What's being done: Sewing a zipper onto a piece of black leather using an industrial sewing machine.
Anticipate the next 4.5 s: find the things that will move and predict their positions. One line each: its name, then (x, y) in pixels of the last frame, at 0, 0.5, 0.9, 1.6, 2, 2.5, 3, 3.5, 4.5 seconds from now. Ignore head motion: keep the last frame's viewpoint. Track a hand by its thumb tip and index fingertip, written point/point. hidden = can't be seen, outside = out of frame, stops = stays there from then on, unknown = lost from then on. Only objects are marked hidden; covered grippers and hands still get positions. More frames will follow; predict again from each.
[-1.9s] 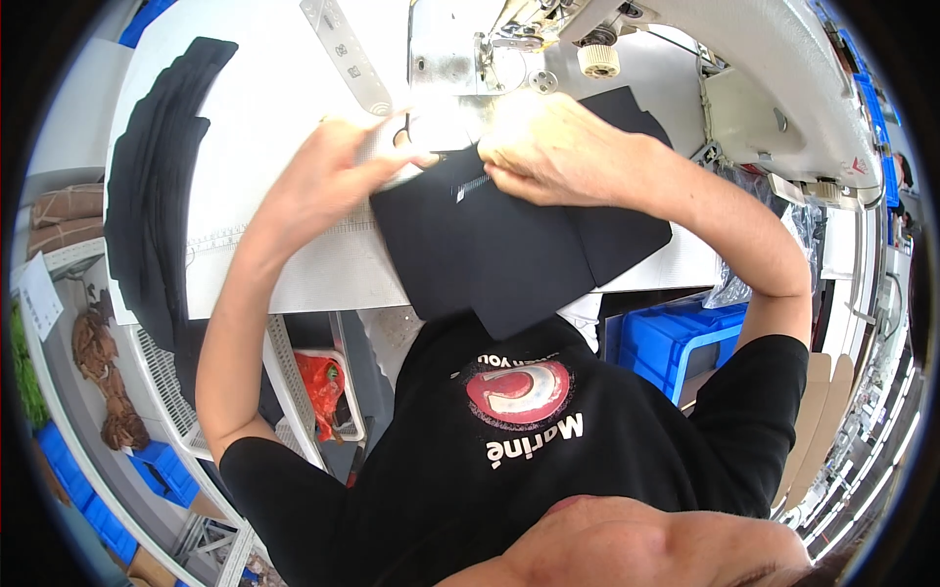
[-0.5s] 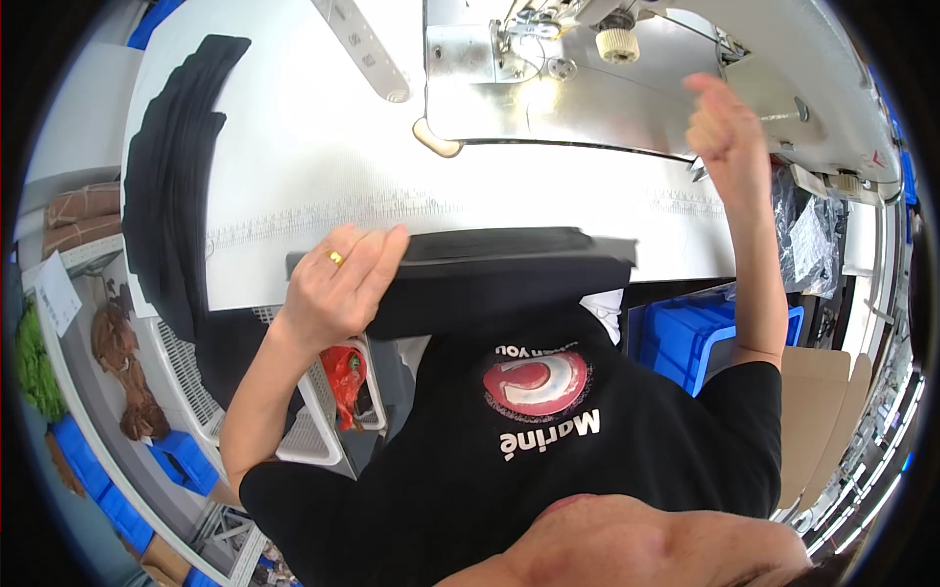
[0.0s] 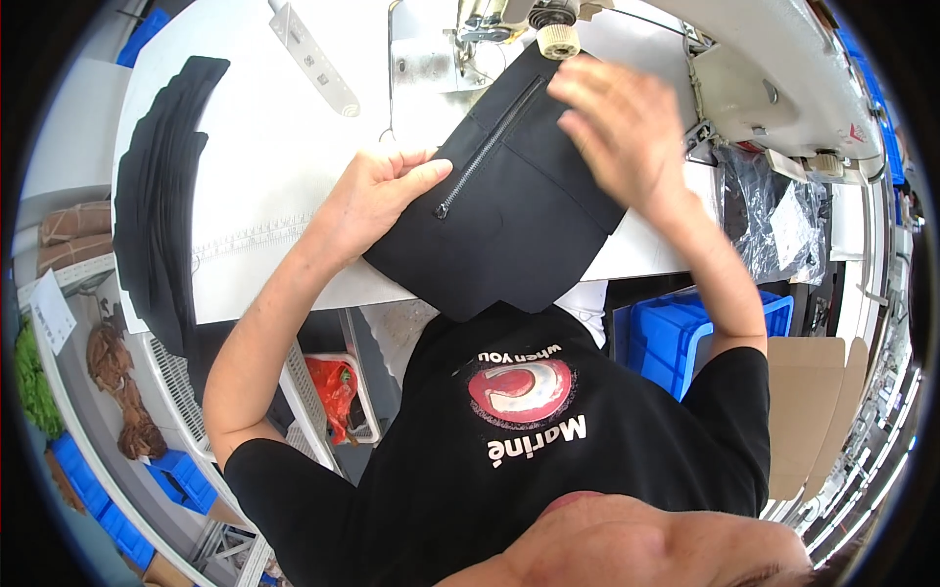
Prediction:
black leather panel with zipper: (507, 198) (516, 205) (511, 207) (539, 185) (532, 154) stops
metal thread snips: (696, 136) (696, 136) (696, 136) (696, 136) (694, 128) (692, 121) (517, 93) (511, 93) (530, 72)
left hand: (449, 166)/(457, 170) (455, 144)/(445, 168) (450, 164)/(429, 180) (467, 165)/(467, 100) (458, 143)/(454, 96) (462, 189)/(465, 155) (461, 183)/(470, 145) (458, 181)/(467, 146) (449, 106)/(452, 74)
right hand: (570, 121)/(558, 85) (513, 197)/(487, 166) (515, 195)/(488, 158) (504, 143)/(496, 73) (649, 115)/(622, 89) (704, 137)/(695, 114) (515, 121)/(504, 90) (509, 119)/(500, 89) (516, 91)/(533, 72)

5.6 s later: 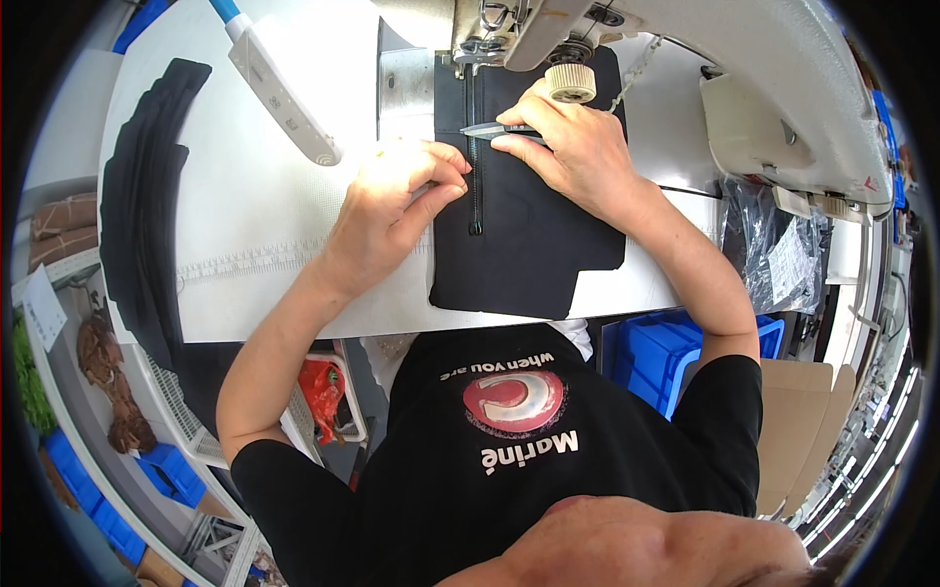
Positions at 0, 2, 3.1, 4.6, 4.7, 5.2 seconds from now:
black leather panel with zipper: (526, 191) (541, 153) (533, 152) stops
metal thread snips: (508, 132) (675, 116) stops
left hand: (454, 189)/(452, 184) (470, 115)/(440, 61) (464, 114)/(424, 54) (460, 117)/(427, 62) (461, 117)/(427, 62) (465, 105)/(415, 51)
right hand: (497, 145)/(513, 123) (878, 163)/(872, 162) (897, 196)/(889, 182) (890, 203)/(884, 183) unknown

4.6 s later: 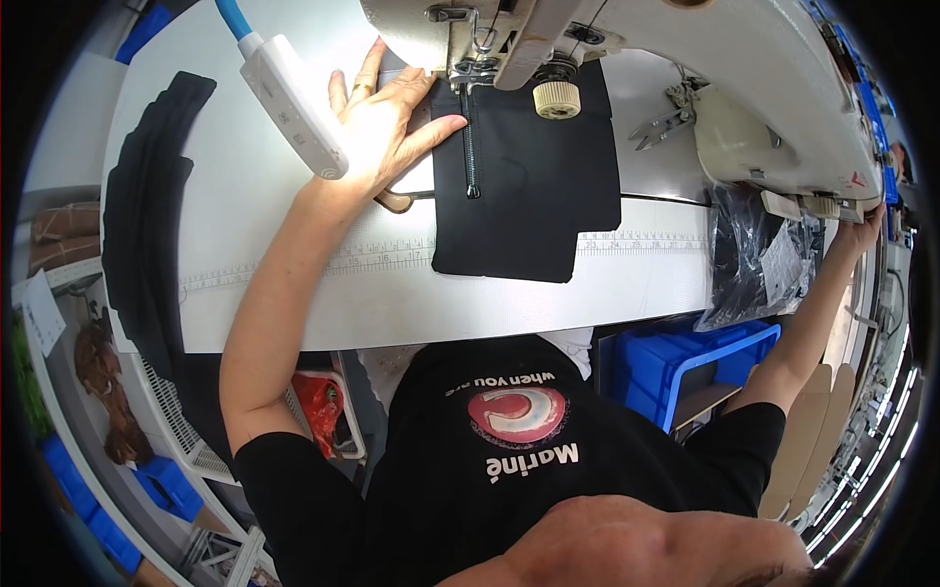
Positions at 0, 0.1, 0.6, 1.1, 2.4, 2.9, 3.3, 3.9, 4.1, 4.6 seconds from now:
black leather panel with zipper: (524, 164) (523, 163) (525, 157) (528, 155) (519, 166) (516, 157) (521, 155) (524, 135) (521, 126) (521, 117)
left hand: (457, 130)/(425, 76) (457, 130)/(425, 77) (461, 118)/(413, 66) (463, 121)/(421, 71) (447, 158)/(455, 113) (451, 183)/(447, 121) (455, 187)/(450, 116) (454, 185)/(454, 126) (453, 182)/(461, 125) (452, 171)/(465, 119)

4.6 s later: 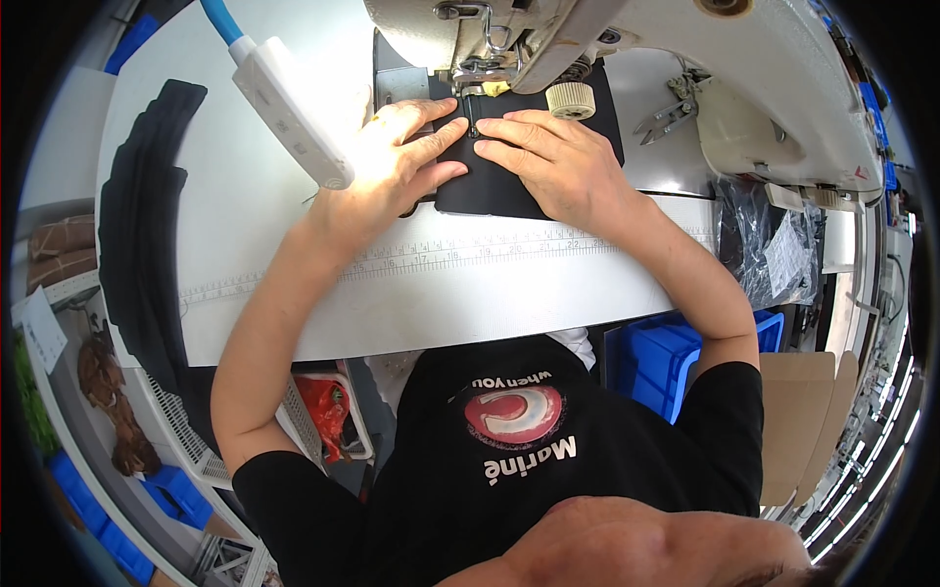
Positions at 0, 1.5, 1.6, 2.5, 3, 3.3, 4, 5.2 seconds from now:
black leather panel with zipper: (523, 117) (502, 119) (501, 117) (490, 118) (501, 118) (510, 115) (520, 125) (537, 167)
left hand: (454, 175)/(466, 122) (453, 142)/(460, 112) (442, 139)/(451, 112) (442, 134)/(450, 108) (440, 133)/(447, 108) (442, 131)/(451, 107) (418, 129)/(428, 109) (474, 178)/(464, 120)

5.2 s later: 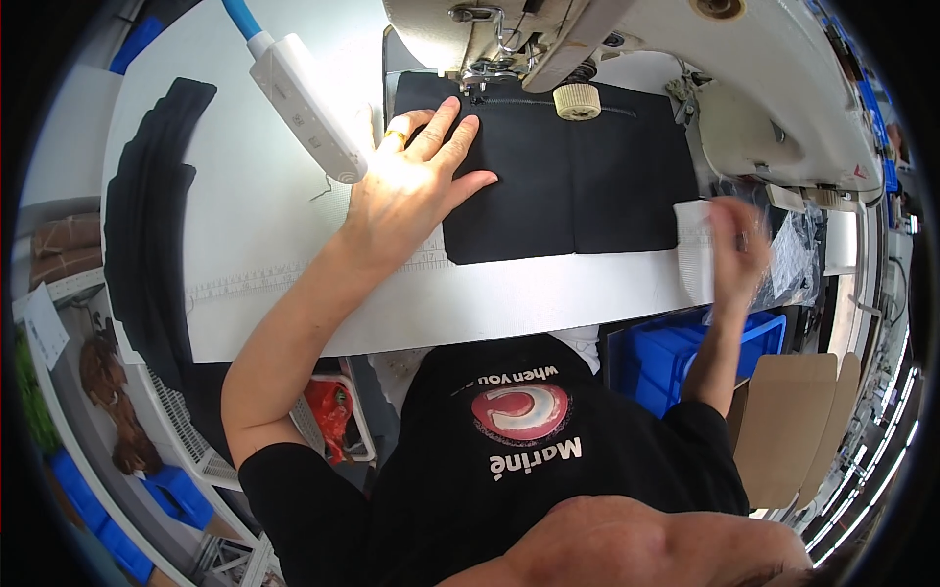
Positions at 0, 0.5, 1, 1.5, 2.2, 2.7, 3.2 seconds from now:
black leather panel with zipper: (546, 169) (544, 164) (552, 164) (548, 163) (564, 151) (552, 151) (564, 149)
left hand: (484, 179)/(475, 121) (483, 179)/(483, 123) (490, 179)/(481, 125) (484, 175)/(483, 119) (498, 158)/(495, 105) (467, 157)/(472, 106) (486, 157)/(486, 106)
right hand: (725, 208)/(736, 206) (887, 183)/(878, 173) (889, 186)/(878, 171) (890, 149)/(887, 142) (903, 189)/(900, 185) unknown

